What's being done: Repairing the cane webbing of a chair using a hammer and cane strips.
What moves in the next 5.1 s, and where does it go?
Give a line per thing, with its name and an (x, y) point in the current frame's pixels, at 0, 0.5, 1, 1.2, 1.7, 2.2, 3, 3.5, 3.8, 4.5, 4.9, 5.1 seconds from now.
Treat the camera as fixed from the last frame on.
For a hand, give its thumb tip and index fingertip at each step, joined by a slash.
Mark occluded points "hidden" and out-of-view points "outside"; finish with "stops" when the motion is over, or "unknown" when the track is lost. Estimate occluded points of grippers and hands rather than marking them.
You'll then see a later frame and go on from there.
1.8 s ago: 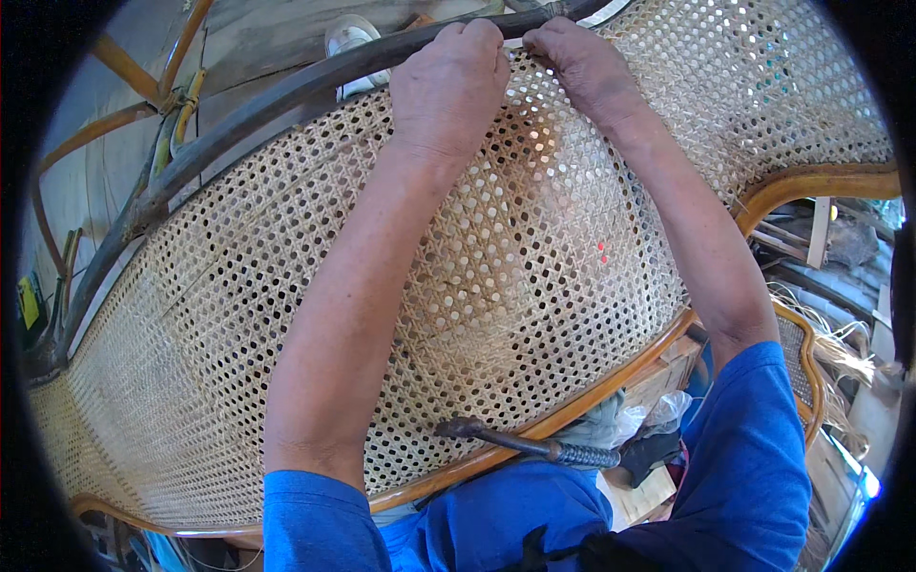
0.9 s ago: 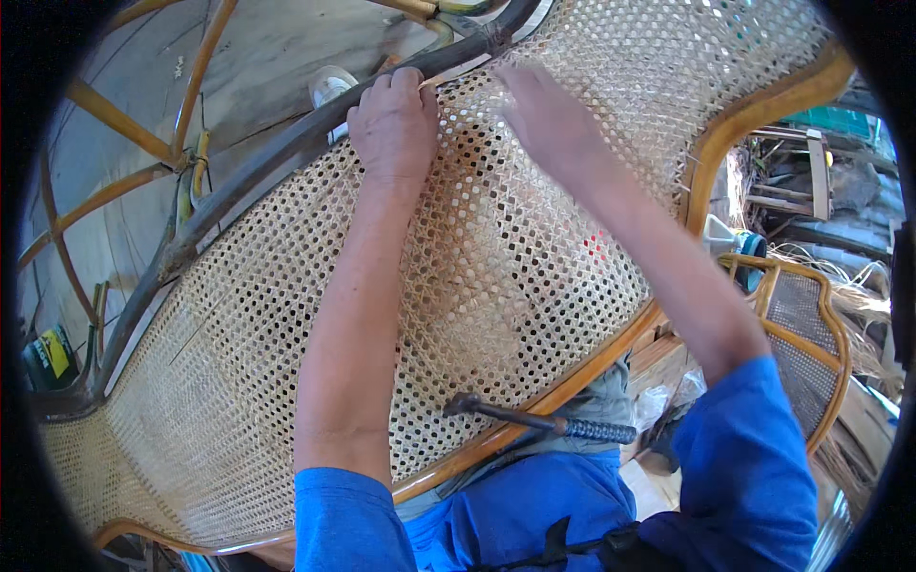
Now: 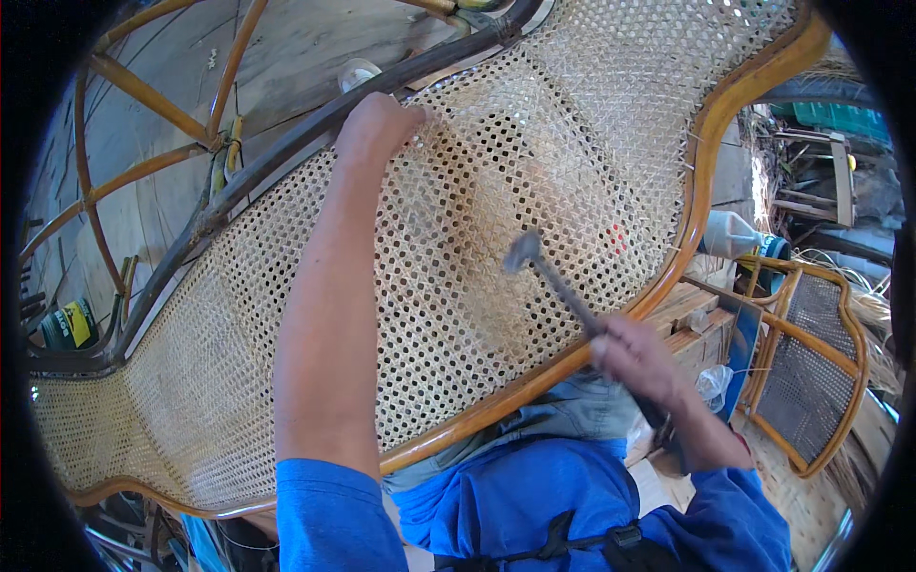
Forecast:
hammer with dark patterned grip: (594, 329) (586, 132) (575, 119) (569, 125) (571, 127) (573, 132) (586, 343) (577, 360) (580, 350) (407, 351) (407, 352) (399, 344)
clear plastic bag of cane pegs: (658, 403) (658, 403) (658, 403) (658, 403) (658, 403) (658, 403) (658, 403) (658, 403) (658, 403) (639, 404) (660, 398) (660, 398)
long thin cane strip: (411, 99) (455, 72) (452, 74) (451, 73) (452, 76) (454, 75) (317, 147) hidden hidden hidden hidden hidden
left hand: (430, 117)/(394, 137) (447, 75)/(428, 92) (441, 73)/(422, 83) (442, 71)/(420, 82) (440, 73)/(420, 85) (437, 73)/(420, 84) (473, 265)/(430, 219) (516, 277)/(493, 229) (554, 269)/(545, 232) (396, 254)/(399, 222) (403, 258)/(390, 224) (390, 266)/(381, 226)
right hand: (594, 350)/(590, 337) (569, 136)/(586, 150) (551, 103)/(571, 123) (538, 100)/(564, 123) (536, 97)/(563, 125) (541, 101)/(565, 129) (580, 379)/(592, 342) (614, 377)/(619, 357) (692, 403)/(691, 398) (663, 392)/(665, 386) (674, 399)/(676, 393) (650, 408)/(652, 405)

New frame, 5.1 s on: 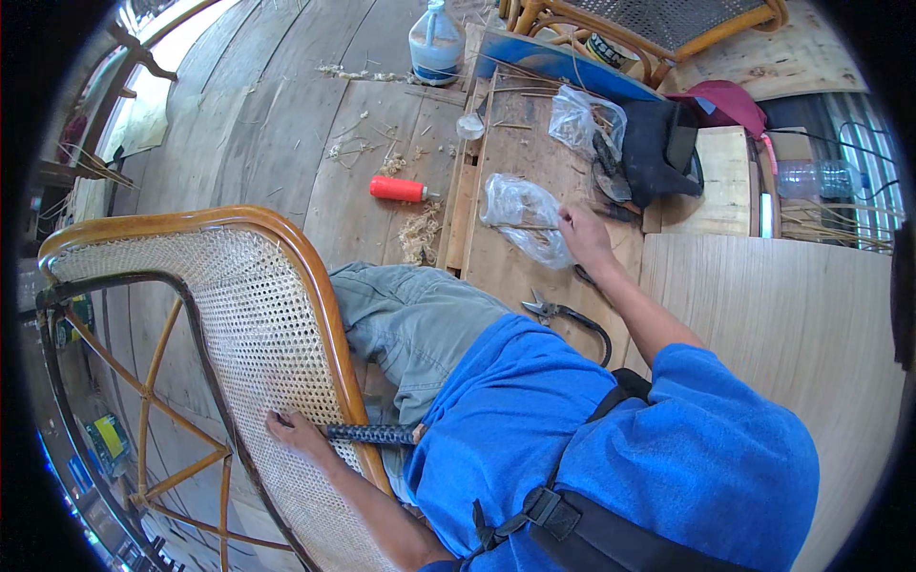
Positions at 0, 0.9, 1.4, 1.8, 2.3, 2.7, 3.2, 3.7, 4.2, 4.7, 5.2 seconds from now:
hammer with dark patterned grip: (343, 432) (354, 448) (326, 445) (467, 249) (533, 297) stops
clear plastic bag of cane pegs: (527, 219) (527, 219) (533, 219) (528, 216) (526, 210) (522, 206) (529, 200) (536, 198) (545, 201) (549, 195) (535, 191)
slim metal knife: (534, 226) (536, 227) (616, 215) stops
left hand: (288, 416)/(269, 407) (331, 438)/(296, 437) (276, 421)/(261, 405) (394, 229)/(412, 236) (518, 271)/(518, 287) (509, 247)/(484, 255) (507, 209)/(481, 204) (509, 214)/(502, 207) (508, 217)/(500, 213) (506, 211)/(493, 205) (494, 211)/(477, 193)
right hand: (561, 219)/(562, 213) (549, 228)/(547, 222) (568, 216)/(569, 208) (564, 207)/(569, 191) (569, 188)/(557, 177) (560, 196)/(560, 180) (565, 189)/(554, 183) (565, 186)/(560, 172) (553, 219)/(546, 209) (552, 208)/(552, 205) (561, 205)/(561, 207)

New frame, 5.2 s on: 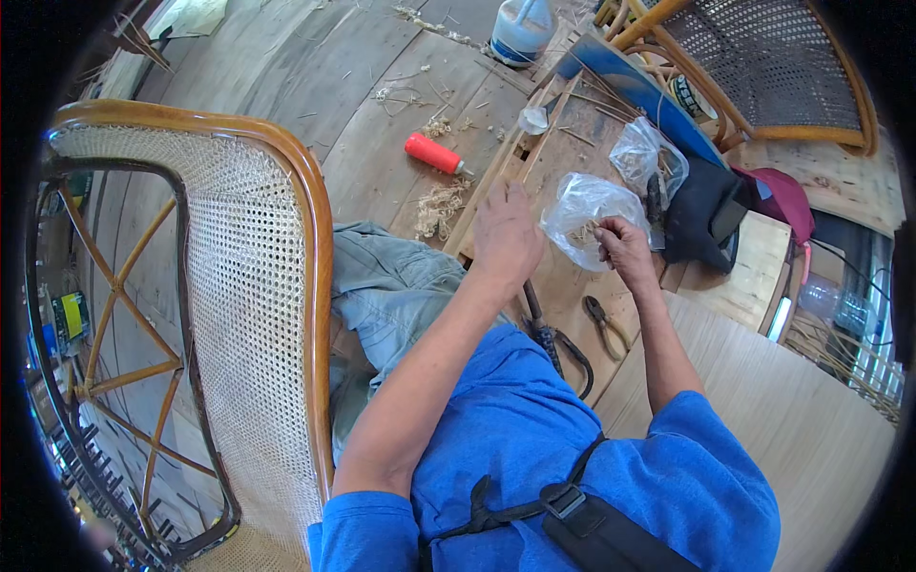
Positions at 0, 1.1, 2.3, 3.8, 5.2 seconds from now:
cutting pliers with yellowish handles: (603, 325) hidden hidden (597, 317) (568, 307)
bunch of short cane pegs: (591, 230) (418, 277) hidden hidden hidden
left hand: (530, 216)/(518, 190) (377, 238)/(425, 220) (362, 309)/(371, 314) (369, 327)/(373, 329) (363, 305)/(370, 309)
right hand: (595, 231)/(593, 233) (449, 264)/(441, 252) (354, 298)/(356, 298) (590, 335)/(604, 313) (573, 312)/(572, 292)

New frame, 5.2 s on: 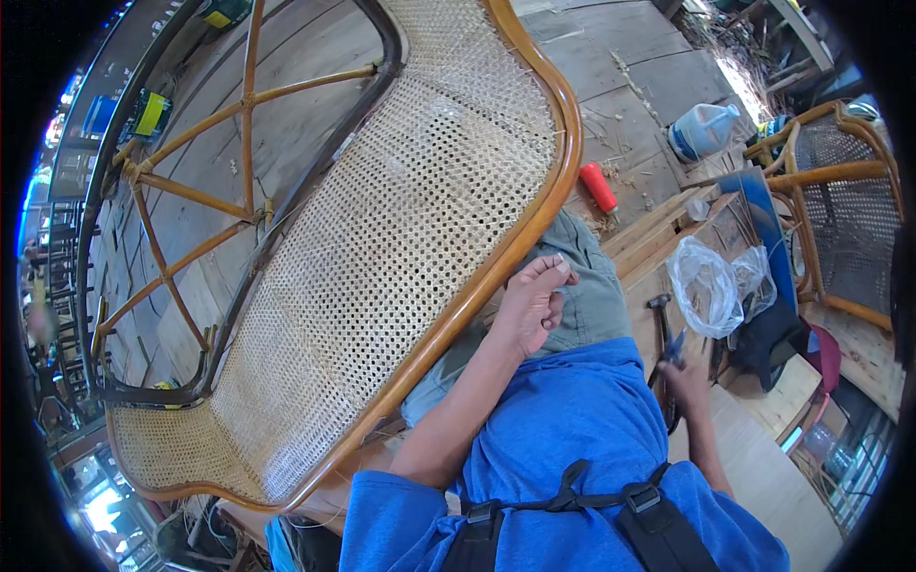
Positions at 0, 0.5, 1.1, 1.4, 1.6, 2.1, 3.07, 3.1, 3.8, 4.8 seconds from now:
long thin cane strip: (295, 210) (295, 210) (295, 210) (295, 210) (295, 210) (295, 210) (295, 210) (295, 210) (335, 189) (337, 182)
cutting pliers with yellowish handles: (674, 353) (639, 310) (605, 283) (604, 283) (605, 284) (607, 286) hidden hidden hidden hidden
single short cane peg: (568, 267) (589, 262) (592, 267) (597, 272) (597, 272) (599, 276) (495, 196) (489, 182) (394, 90) (398, 96)
left hand: (563, 263)/(564, 270) (585, 260)/(586, 264) (590, 264)/(589, 267) (593, 270)/(591, 272) (595, 271)/(593, 275) (594, 272)/(592, 277) (487, 210)/(479, 199) (468, 198)/(461, 188) (360, 134)/(362, 135) (363, 118)/(367, 125)
right hand: (663, 364)/(667, 349) (629, 319)/(635, 318) (598, 292)/(606, 288) (596, 290)/(605, 290) (595, 291)/(604, 289) (596, 294)/(605, 292) (510, 192)/(503, 194) (496, 175)/(490, 177) (395, 88)/(396, 84) (402, 93)/(398, 92)

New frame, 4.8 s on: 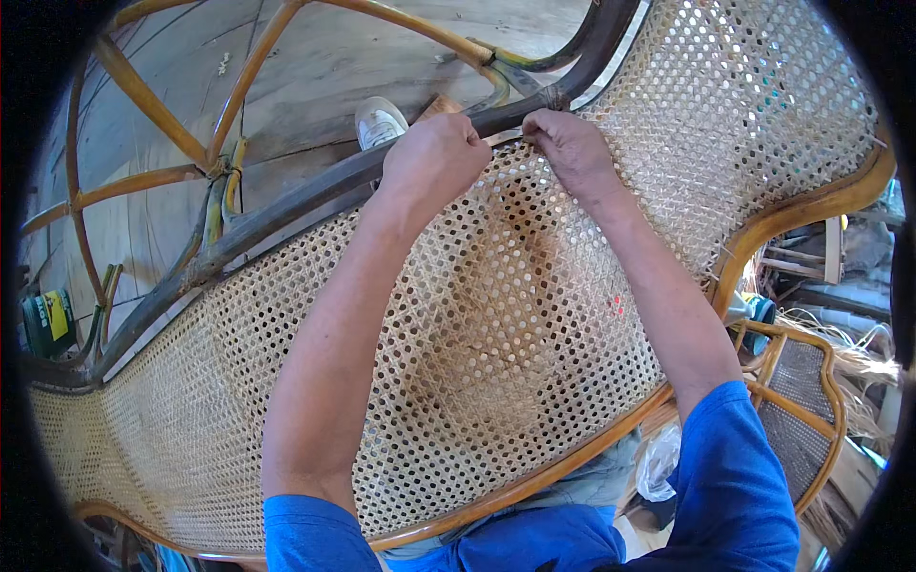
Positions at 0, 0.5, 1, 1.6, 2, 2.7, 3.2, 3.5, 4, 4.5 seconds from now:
long thin cane strip: (372, 204) (380, 204) (393, 193) (398, 190) (388, 191) (339, 206) (345, 198) (339, 201) (456, 136) (356, 161)
left hand: (477, 143)/(467, 152) (475, 143)/(465, 149) (490, 147)/(478, 154) (497, 152)/(486, 156) (474, 160)/(462, 165) (453, 144)/(443, 147) (481, 151)/(467, 157) (485, 134)/(457, 138) (474, 139)/(444, 152) (438, 111)/(423, 121)
right hand: (534, 137)/(528, 131) (534, 132)/(534, 122) (530, 130)/(527, 121) (541, 141)/(528, 134) (536, 136)/(526, 131) (693, 314)/(687, 306) (599, 493)/(592, 489) (592, 498)/(595, 492) (576, 507)/(584, 506) (611, 495)/(616, 491)

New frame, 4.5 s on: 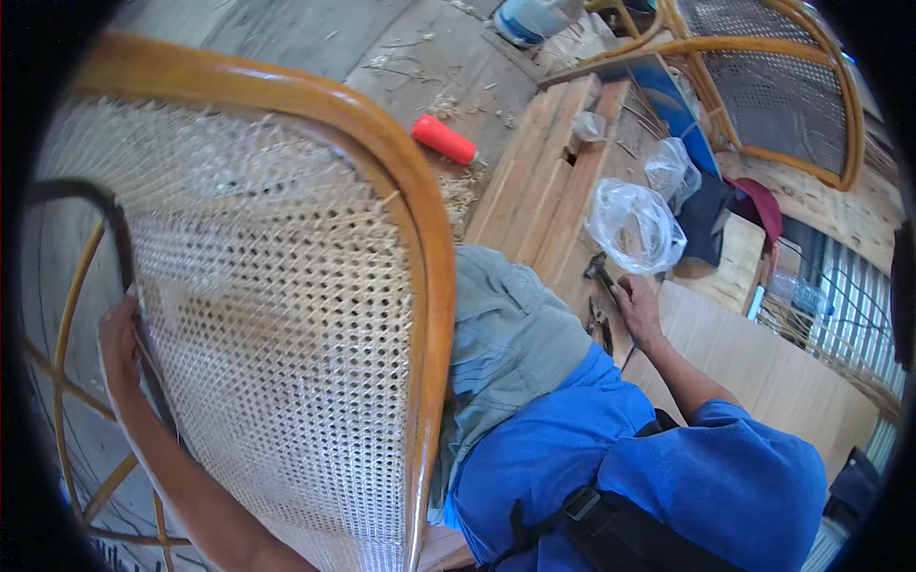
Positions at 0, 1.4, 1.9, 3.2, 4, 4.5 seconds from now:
hammer with dark patterned grip: (618, 297) (147, 343) (145, 349) (310, 383) (244, 434) (244, 434)
long thin cane strip: (155, 375) (135, 289) (138, 280) (161, 400) stops
left hand: (127, 305)/(135, 312) (138, 292)/(137, 296) (138, 291)/(137, 294) (200, 286)/(199, 286) (150, 389)/(140, 325) (156, 392)/(136, 330)
right hand: (615, 293)/(617, 283) (174, 281)/(202, 255) (172, 282)/(203, 259) (377, 323)/(370, 296) (152, 338)/(143, 333) (164, 346)/(155, 342)

